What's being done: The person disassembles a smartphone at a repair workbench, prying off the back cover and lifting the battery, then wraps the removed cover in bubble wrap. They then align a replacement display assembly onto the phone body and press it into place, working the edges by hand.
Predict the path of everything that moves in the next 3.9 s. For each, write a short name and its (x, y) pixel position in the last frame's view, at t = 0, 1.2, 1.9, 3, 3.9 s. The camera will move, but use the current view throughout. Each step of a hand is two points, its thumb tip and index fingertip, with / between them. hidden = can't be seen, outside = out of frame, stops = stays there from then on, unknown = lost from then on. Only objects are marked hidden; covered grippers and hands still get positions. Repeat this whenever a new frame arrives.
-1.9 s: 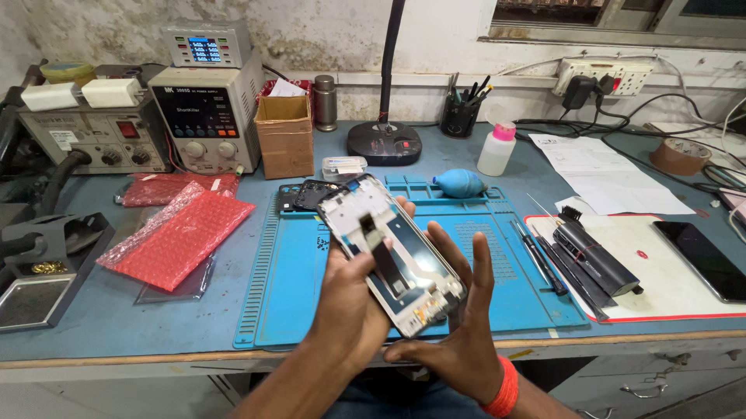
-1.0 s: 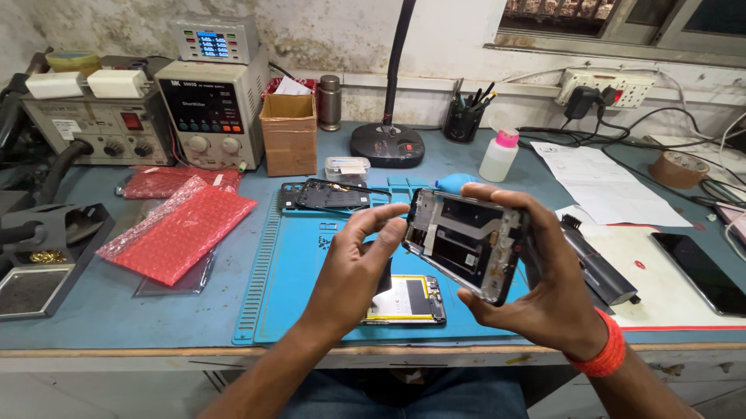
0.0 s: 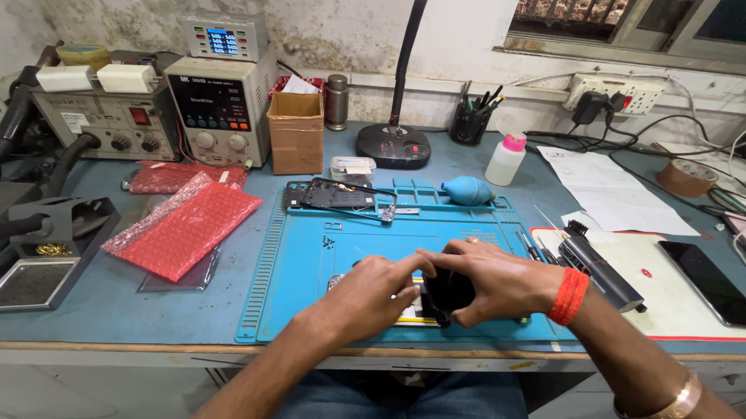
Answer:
left hand: (418, 292)/(428, 271) (366, 284)/(366, 278) (369, 287)/(369, 275) (375, 285)/(376, 269) (381, 256)/(383, 258)
right hand: (461, 322)/(416, 268) (385, 308)/(381, 291) (389, 294)/(385, 283) (405, 308)/(414, 296) (400, 264)/(412, 224)

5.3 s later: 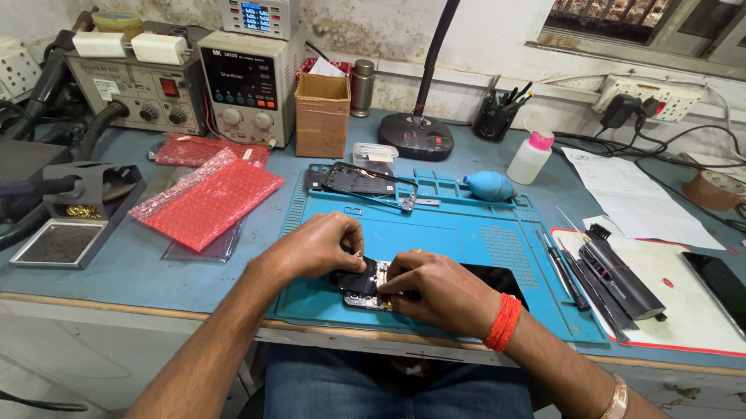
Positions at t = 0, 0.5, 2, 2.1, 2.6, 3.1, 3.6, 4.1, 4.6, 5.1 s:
left hand: (361, 270)/(350, 259) (361, 268)/(351, 257) (356, 270)/(347, 262) (359, 268)/(350, 260) (359, 268)/(350, 260) (375, 252)/(370, 240) (381, 241)/(389, 237) (380, 289)/(380, 253) (373, 302)/(385, 255) (377, 302)/(389, 258)
right hand: (397, 306)/(379, 293) (397, 307)/(380, 298) (411, 272)/(383, 259) (410, 274)/(380, 266) (406, 278)/(378, 274) (403, 283)/(378, 274) (427, 272)/(401, 256) (421, 340)/(409, 322) (413, 349)/(401, 320) (413, 346)/(395, 309)

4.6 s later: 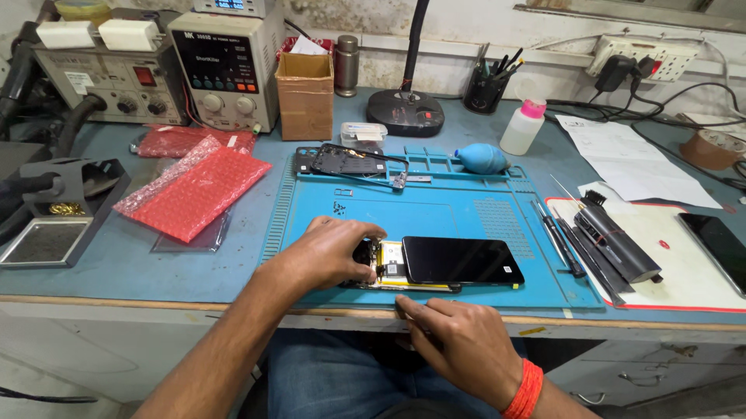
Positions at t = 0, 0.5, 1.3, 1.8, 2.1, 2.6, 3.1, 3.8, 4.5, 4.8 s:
left hand: (371, 284)/(381, 236) (375, 284)/(385, 239) (373, 281)/(385, 239) (373, 280)/(384, 240) (370, 279)/(381, 240) (367, 279)/(379, 239) (368, 279)/(380, 238) (370, 279)/(381, 238) (366, 278)/(374, 236) (362, 245)/(362, 225)
right hand: (413, 326)/(399, 299) (413, 324)/(393, 288) (413, 317)/(393, 286) (413, 315)/(391, 283) (409, 315)/(388, 285) (405, 315)/(388, 287) (406, 316)/(389, 286) (409, 314)/(390, 285) (413, 323)/(389, 293) (470, 297)/(458, 268)

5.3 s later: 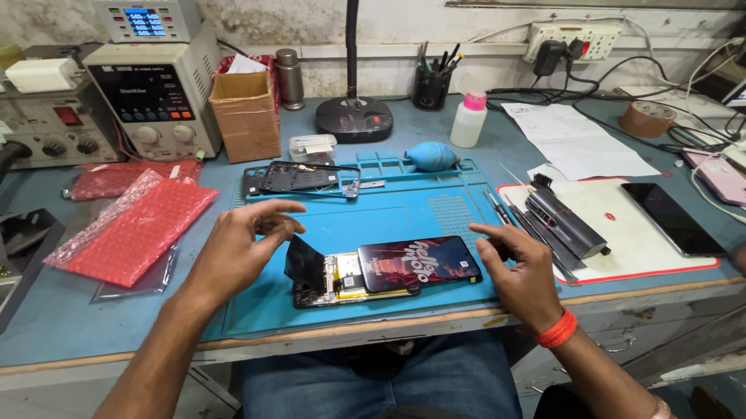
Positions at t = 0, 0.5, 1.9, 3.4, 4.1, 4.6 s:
left hand: (291, 227)/(300, 213) (303, 220)/(295, 226) (296, 219)/(291, 189) (317, 232)/(312, 216) (315, 240)/(312, 223) (314, 247)/(311, 230)
right hand: (480, 243)/(472, 226) (470, 252)/(463, 235) (467, 253)/(460, 236) (440, 243)/(437, 223) (431, 246)/(431, 227) (434, 246)/(431, 227)

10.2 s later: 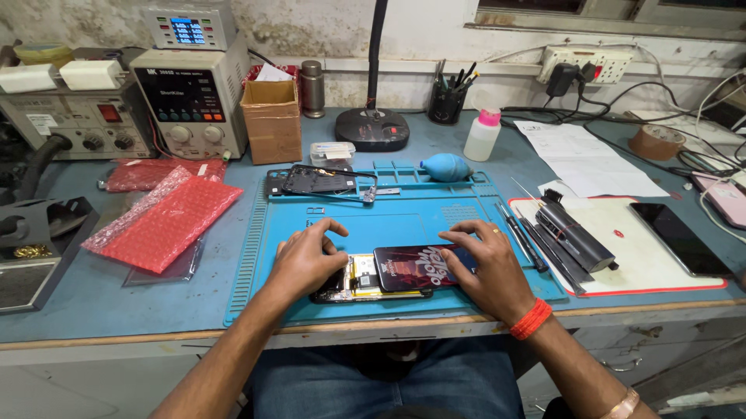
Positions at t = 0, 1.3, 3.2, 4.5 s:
left hand: (343, 258)/(339, 236) (346, 290)/(350, 237) (362, 269)/(348, 243) (363, 271)/(349, 245)

